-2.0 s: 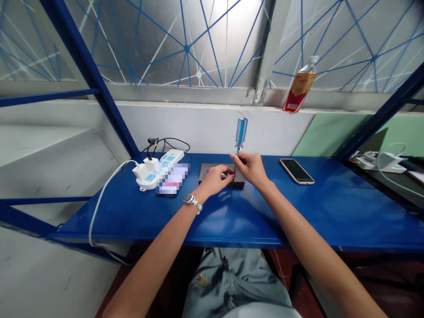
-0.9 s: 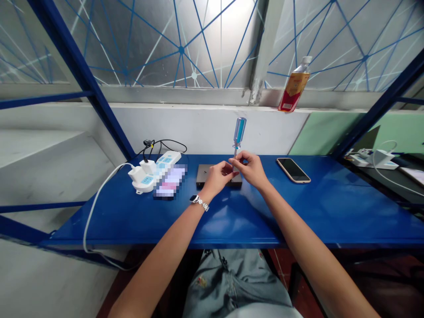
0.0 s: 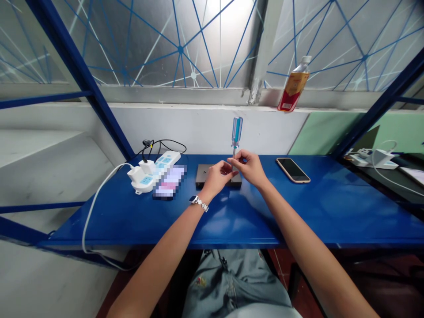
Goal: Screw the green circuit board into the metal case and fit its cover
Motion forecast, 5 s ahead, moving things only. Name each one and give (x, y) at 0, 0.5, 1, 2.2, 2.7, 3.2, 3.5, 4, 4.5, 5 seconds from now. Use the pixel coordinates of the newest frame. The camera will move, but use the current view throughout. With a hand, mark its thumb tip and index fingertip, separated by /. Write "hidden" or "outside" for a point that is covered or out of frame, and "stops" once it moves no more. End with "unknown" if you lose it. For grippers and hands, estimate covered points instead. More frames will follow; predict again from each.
blue-handled screwdriver: (235, 145) (237, 144) (235, 145) (238, 146) (244, 146) (250, 141) (249, 171) (245, 180) (241, 134) (231, 140)
metal case with green circuit board: (219, 177) (219, 177) (219, 177) (221, 177) (220, 176) (220, 179) (222, 188) (223, 191) (220, 196) (220, 196)
left hand: (239, 172)/(231, 172) (234, 171)/(236, 174) (237, 170)/(233, 174) (229, 187)/(221, 166) (230, 184)/(214, 165) (232, 189)/(212, 167) (230, 183)/(213, 165) (234, 170)/(237, 169) (227, 165)/(229, 164) (234, 171)/(231, 170)
right hand: (228, 159)/(235, 164) (233, 158)/(230, 159) (228, 157)/(237, 162) (231, 147)/(233, 151) (241, 143)/(240, 143) (249, 133)/(248, 133) (241, 158)/(243, 158) (237, 168)/(238, 167) (238, 124)/(243, 115) (226, 138)/(231, 130)

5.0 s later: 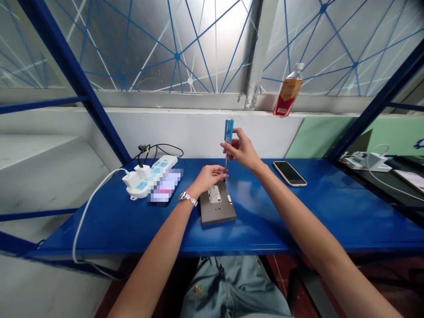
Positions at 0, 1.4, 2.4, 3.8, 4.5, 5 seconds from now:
right hand: (222, 144)/(227, 135) (220, 146)/(236, 151) (221, 148)/(228, 146) (224, 151)/(227, 147) (222, 155)/(226, 148) (224, 160)/(223, 160)

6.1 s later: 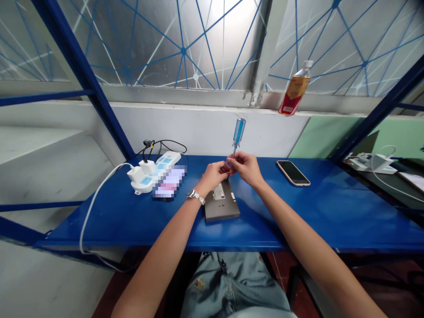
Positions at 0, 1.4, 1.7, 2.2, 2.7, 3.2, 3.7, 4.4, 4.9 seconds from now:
blue-handled screwdriver: (236, 145) (245, 142) (259, 146) (269, 163) (260, 183) (257, 188) (272, 213) stops
metal case with green circuit board: (221, 198) (221, 198) (221, 198) (221, 198) (219, 195) (225, 191) (225, 192) (227, 178) (218, 191)
gray metal cover: hidden hidden hidden hidden hidden hidden hidden (228, 168) (236, 187)
left hand: (231, 175)/(229, 174) (231, 175)/(230, 171) (226, 172)/(226, 170) (186, 179)/(193, 181) (215, 191)/(208, 176) (224, 182)/(216, 169) (224, 181)/(208, 172) (200, 167)/(203, 153) (221, 176)/(222, 174)
right hand: (227, 159)/(230, 162) (235, 155)/(236, 156) (247, 148)/(251, 151) (257, 167)/(262, 168) (257, 186)/(259, 186) (257, 190)/(258, 192) (235, 185)/(240, 189) (241, 185)/(241, 177) (246, 183)/(246, 175)

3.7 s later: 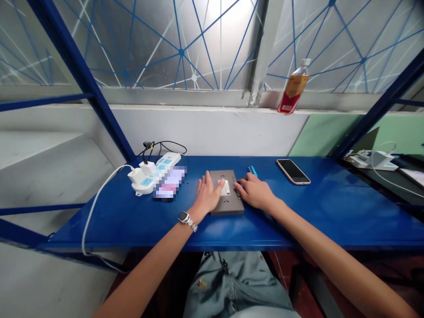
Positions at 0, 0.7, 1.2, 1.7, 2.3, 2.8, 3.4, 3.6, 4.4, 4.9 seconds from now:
blue-handled screwdriver: (254, 174) (254, 174) (254, 174) (254, 174) (254, 174) (254, 174) (262, 176) (257, 158) (233, 144) (231, 146)
metal case with green circuit board: (226, 192) (227, 178) (219, 192) (228, 191) (230, 192) (228, 195) (227, 196) (228, 204) stops
gray metal cover: hidden (228, 168) (237, 187) (248, 187) (225, 155) (221, 159) stops
left hand: (224, 181)/(208, 173) (200, 168)/(203, 154) (221, 177)/(223, 174) (223, 178)/(221, 176) (222, 180)/(215, 174) (218, 186)/(209, 173) (218, 172)/(216, 170) (225, 167)/(227, 172) (229, 173)/(231, 170) (229, 174)/(230, 173)
right hand: (236, 185)/(241, 189) (242, 185)/(241, 177) (247, 182)/(246, 175) (254, 182)/(257, 187) (233, 162)/(228, 159) (234, 161)/(234, 154) (252, 156)/(253, 153) (254, 138)/(257, 132) (226, 136)/(234, 122) (226, 139)/(231, 124)

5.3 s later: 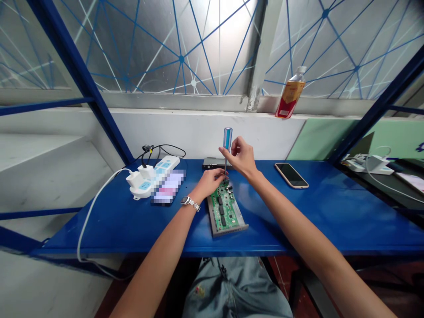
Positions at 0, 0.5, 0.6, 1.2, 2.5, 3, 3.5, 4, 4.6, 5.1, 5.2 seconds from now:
right hand: (220, 149)/(231, 150) (220, 151)/(232, 157) (221, 150)/(232, 157) (224, 154)/(228, 155) (223, 154)/(231, 157) (223, 155)/(231, 155) (226, 153)/(223, 153) (223, 164)/(227, 164) (223, 164)/(224, 160) (223, 163)/(222, 165) (223, 163)/(222, 164)

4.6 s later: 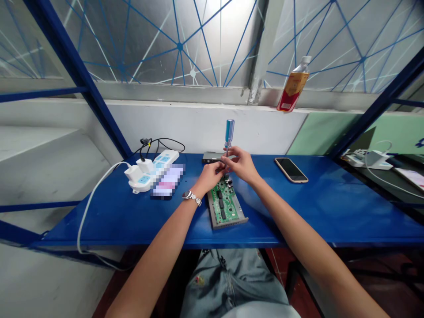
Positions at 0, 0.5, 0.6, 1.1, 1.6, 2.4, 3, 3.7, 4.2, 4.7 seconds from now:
blue-handled screwdriver: (228, 146) (227, 145) (226, 145) (228, 145) (230, 145) (231, 144) (254, 143) (249, 148) stops
left hand: (227, 169)/(227, 173) (224, 173)/(226, 174) (223, 172)/(226, 175) (228, 172)/(230, 169) (228, 171)/(227, 172) (227, 171)/(227, 170) (221, 171)/(220, 172) (212, 166)/(212, 167) (186, 181)/(189, 182) (188, 178)/(192, 178)
right hand: (222, 158)/(223, 154) (223, 157)/(221, 158) (223, 156)/(221, 158) (223, 157)/(223, 160) (223, 158)/(228, 162) (225, 155)/(227, 161) (249, 142)/(248, 148) (243, 145)/(244, 151) (240, 145)/(242, 151) (239, 145)/(241, 152)

